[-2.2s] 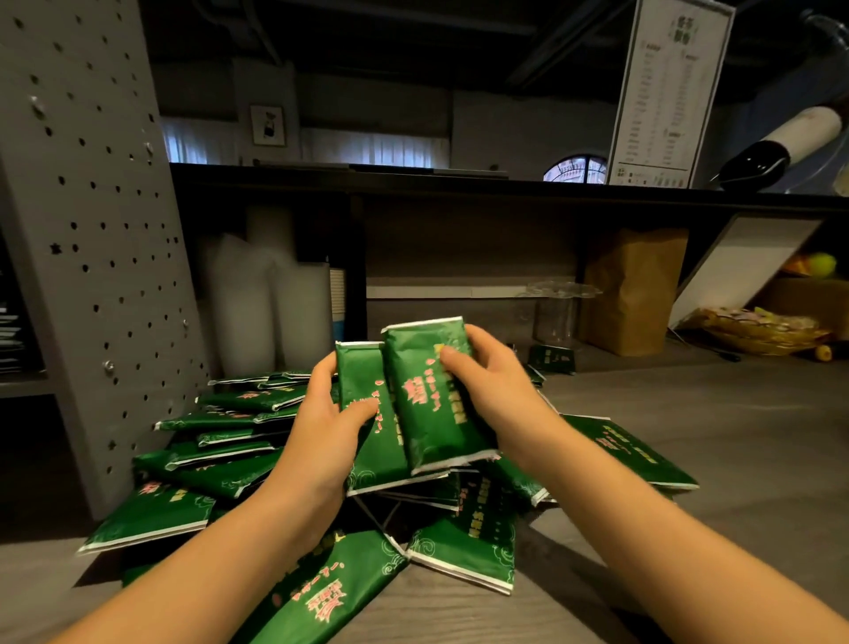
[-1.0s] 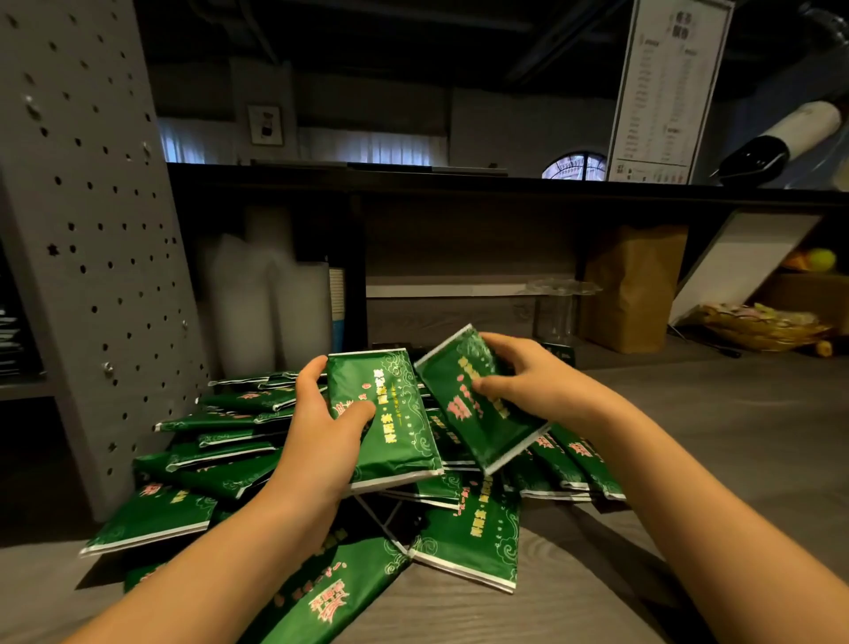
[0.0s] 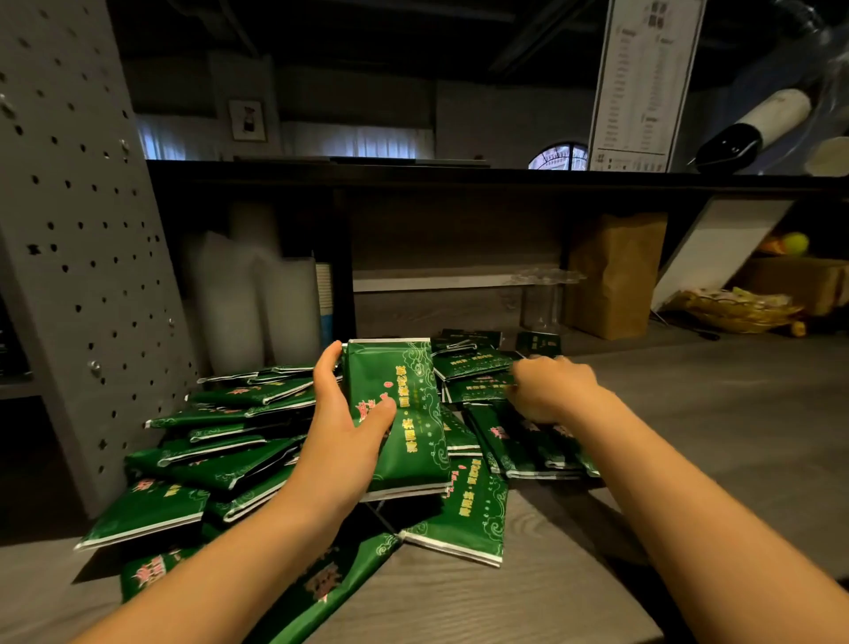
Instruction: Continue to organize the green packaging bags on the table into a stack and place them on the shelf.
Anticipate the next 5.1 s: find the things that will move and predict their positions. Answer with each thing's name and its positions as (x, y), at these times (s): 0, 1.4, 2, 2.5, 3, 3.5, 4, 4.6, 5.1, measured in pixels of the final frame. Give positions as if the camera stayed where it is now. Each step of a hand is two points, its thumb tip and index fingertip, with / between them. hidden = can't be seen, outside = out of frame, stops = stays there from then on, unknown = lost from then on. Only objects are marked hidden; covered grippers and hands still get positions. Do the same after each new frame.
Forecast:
stack of green packaging bags: (395, 418) (375, 405) (370, 412) (374, 420) (373, 410) (373, 416) (381, 412) (381, 394) (363, 397)
green packaging bag: (397, 416) (380, 403) (368, 407) hidden hidden hidden hidden hidden hidden
bunch of green packaging bags: (557, 438) (494, 407) (450, 349) (418, 357) (436, 360) (368, 409) (378, 409) (371, 398) (362, 400)
left hand: (390, 388)/(348, 325) (369, 386)/(329, 331) (371, 387)/(336, 328) (365, 360)/(339, 322) (336, 369)/(320, 321) (332, 339)/(310, 318) (376, 374)/(324, 309) (382, 382)/(342, 302) (367, 373)/(315, 303)
right hand: (516, 389)/(520, 378) (467, 384)/(487, 344) (438, 328)/(459, 285) (428, 336)/(455, 293) (437, 339)/(434, 303) (367, 374)/(420, 312) (381, 360)/(376, 335) (396, 348)/(374, 315) (467, 431)/(486, 409)

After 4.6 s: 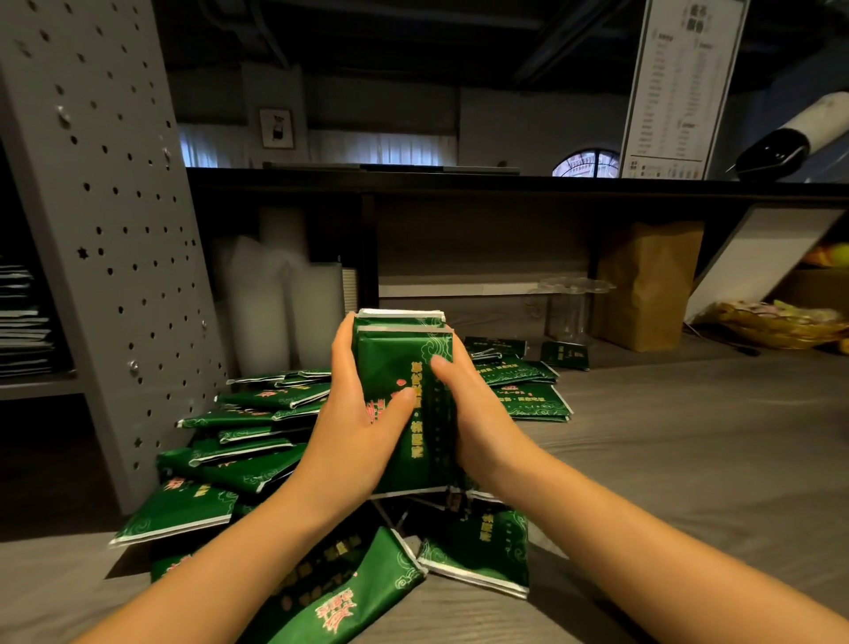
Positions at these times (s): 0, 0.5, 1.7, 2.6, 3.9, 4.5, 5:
stack of green packaging bags: (407, 404) (390, 406) (399, 427) (378, 400) (389, 410) (380, 403) (377, 404)
green packaging bag: (528, 461) (521, 458) (412, 408) (379, 394) hidden hidden hidden
green packaging bag: hidden (486, 484) (486, 484) (487, 469) (389, 403) (378, 399) (373, 398)
green packaging bag: hidden hidden hidden hidden (483, 491) (482, 460) (479, 357)
left hand: (409, 391)/(371, 310) (394, 381)/(344, 310) (366, 369)/(377, 356) (373, 364)/(332, 315) (386, 367)/(324, 299) (368, 359)/(341, 306) (366, 358)/(337, 308)
right hand: (424, 357)/(402, 323) (492, 444)/(511, 421) (406, 381)/(449, 303) (464, 455)/(483, 419) (407, 381)/(409, 323) (455, 458)/(474, 421) (479, 345)/(467, 329)

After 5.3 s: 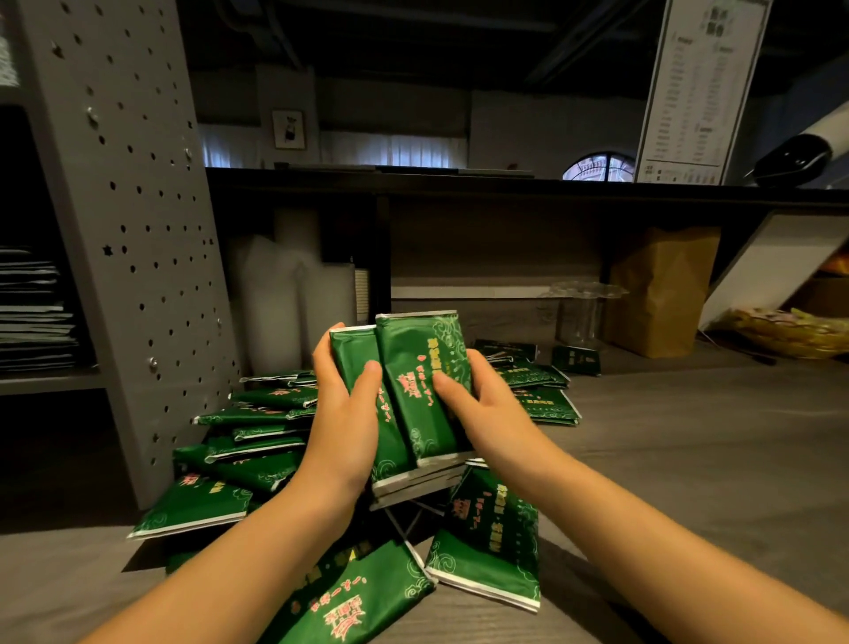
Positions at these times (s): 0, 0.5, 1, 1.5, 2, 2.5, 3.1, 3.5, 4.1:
stack of green packaging bags: (385, 414) (404, 406) (380, 386) (375, 386) (390, 410) (395, 402) (371, 384) (388, 394) (382, 403)
green packaging bag: (430, 386) (406, 403) (381, 385) (375, 385) hidden hidden hidden hidden hidden
green packaging bag: (473, 440) (468, 441) (464, 442) (496, 402) (397, 407) (397, 401) (374, 384) (390, 395) (383, 404)
green packaging bag: hidden hidden (425, 476) (425, 476) hidden hidden (444, 468) (493, 357) (478, 379)
left hand: (375, 354)/(357, 316) (407, 373)/(366, 312) (374, 351)/(333, 303) (370, 353)/(326, 302) (355, 324)/(358, 320) (394, 368)/(343, 304) (368, 350)/(312, 299) (386, 360)/(334, 297) (390, 361)/(352, 316)
right hand: (430, 375)/(420, 355) (433, 367)/(415, 347) (440, 446)/(465, 391) (491, 391)/(490, 344) (404, 397)/(402, 341) (431, 374)/(418, 340) (452, 448)/(461, 405) (498, 333)/(509, 302) (478, 342)/(467, 313)

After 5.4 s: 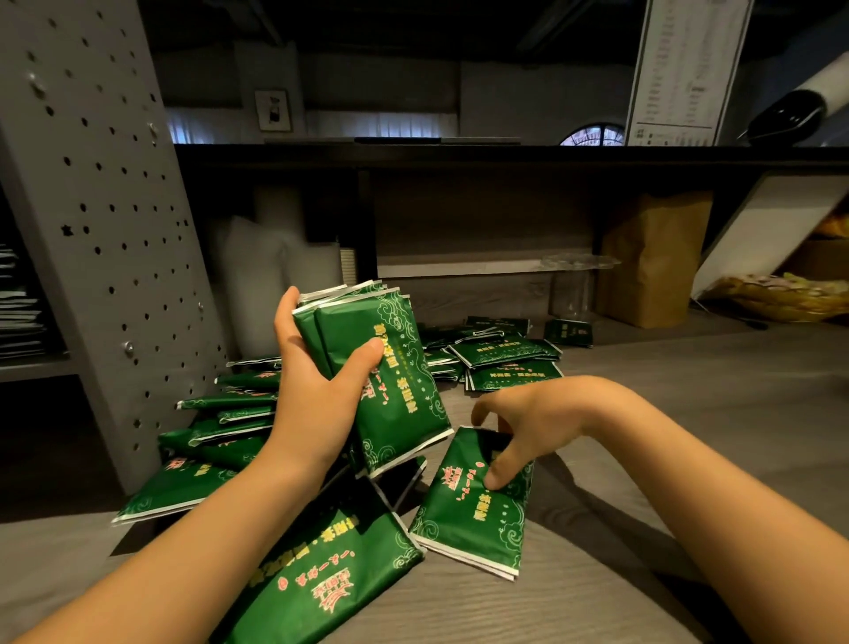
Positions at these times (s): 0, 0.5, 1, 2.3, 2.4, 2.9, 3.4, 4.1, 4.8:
stack of green packaging bags: (375, 377) (373, 374) (389, 401) (390, 284) (391, 284) (376, 279) (353, 320) (353, 369) (352, 379)
green packaging bag: (474, 501) (485, 363) (426, 390) (399, 270) (401, 272) (387, 264) (361, 306) (356, 362) hidden
green packaging bag: hidden hidden hidden hidden hidden (457, 363) (464, 382) (487, 358) (373, 374)
left hand: (377, 340)/(301, 279) (367, 335)/(299, 285) (387, 335)/(328, 296) (396, 253)/(339, 216) (395, 252)/(341, 218) (374, 244)/(315, 213) (352, 283)/(285, 250) (351, 332)/(261, 269) (323, 306)/(258, 291)
right hand: (483, 484)/(470, 418) (484, 324)/(479, 281) (428, 333)/(450, 269) (459, 312)/(471, 312) (451, 321)/(462, 323) (456, 345)/(466, 346) (479, 364)/(487, 375) (488, 347)/(490, 316) (371, 356)/(363, 316)

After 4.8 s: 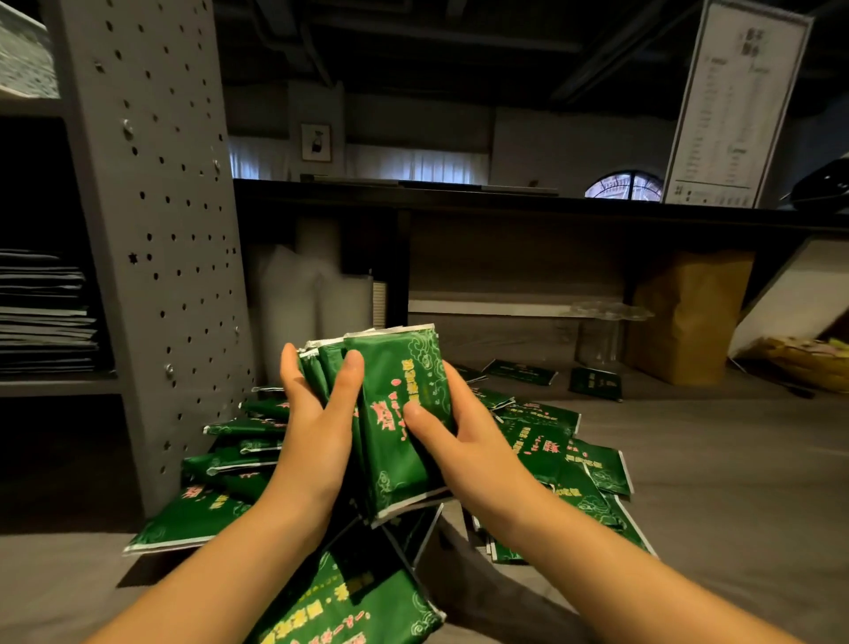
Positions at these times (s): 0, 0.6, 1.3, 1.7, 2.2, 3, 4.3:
stack of green packaging bags: (381, 422) (402, 412) (470, 500) (498, 537) (516, 534) (520, 533) (134, 137)
green packaging bag: (402, 418) (403, 422) (482, 598) outside outside outside outside
left hand: (361, 349)/(296, 324) (429, 383)/(324, 297) (512, 562)/(468, 443) outside/(447, 413) outside/(484, 440) (580, 616)/(482, 446) outside
right hand: (402, 400)/(396, 358) (411, 392)/(430, 324) (490, 592)/(558, 389) outside/(585, 415) (516, 643)/(583, 423) outside/(556, 434) outside

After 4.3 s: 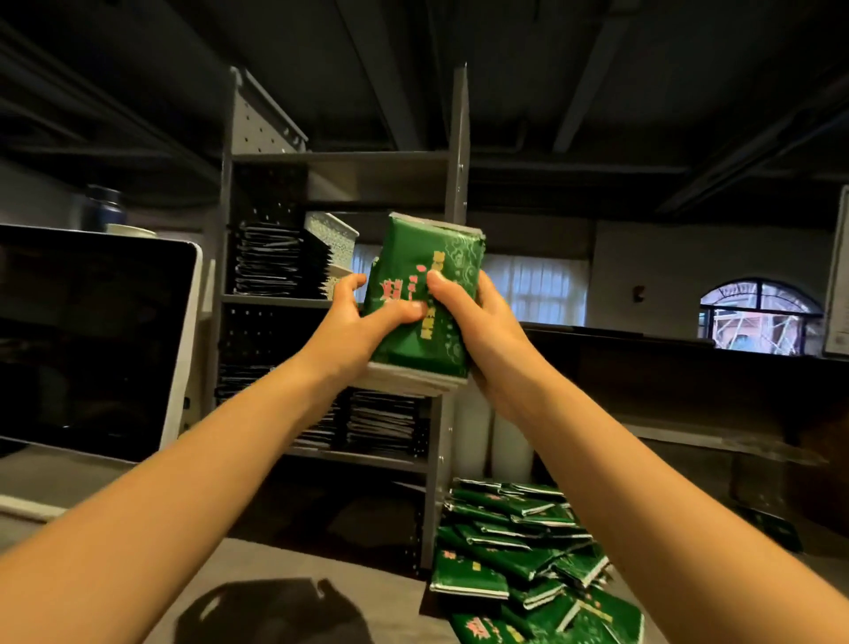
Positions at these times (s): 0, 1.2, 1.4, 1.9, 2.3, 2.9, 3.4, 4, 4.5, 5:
stack of green packaging bags: (422, 303) (342, 273) (330, 273) (330, 268) (335, 257) (335, 257) (335, 257) hidden hidden hidden
green packaging bag: hidden hidden hidden hidden hidden (700, 573) (686, 567) (681, 531) (641, 514) (635, 514)
green packaging bag: hidden hidden hidden hidden hidden (743, 619) (743, 619) (743, 619) (743, 619) (742, 576)
left hand: (425, 308)/(384, 278) (319, 261)/(311, 253) (329, 307)/(303, 262) (357, 318)/(340, 269) (492, 381)/(488, 351) (657, 536)/(649, 500) (675, 549)/(664, 513) (666, 519)/(641, 470) (626, 512)/(640, 496) (613, 504)/(614, 457)
right hand: (421, 279)/(432, 258) (331, 296)/(347, 230) (323, 291)/(339, 229) (363, 292)/(356, 253) (510, 380)/(501, 367) (713, 546)/(694, 535) (684, 571)/(680, 520) (686, 512)/(679, 458) (698, 567)/(670, 526) (703, 546)/(691, 531)

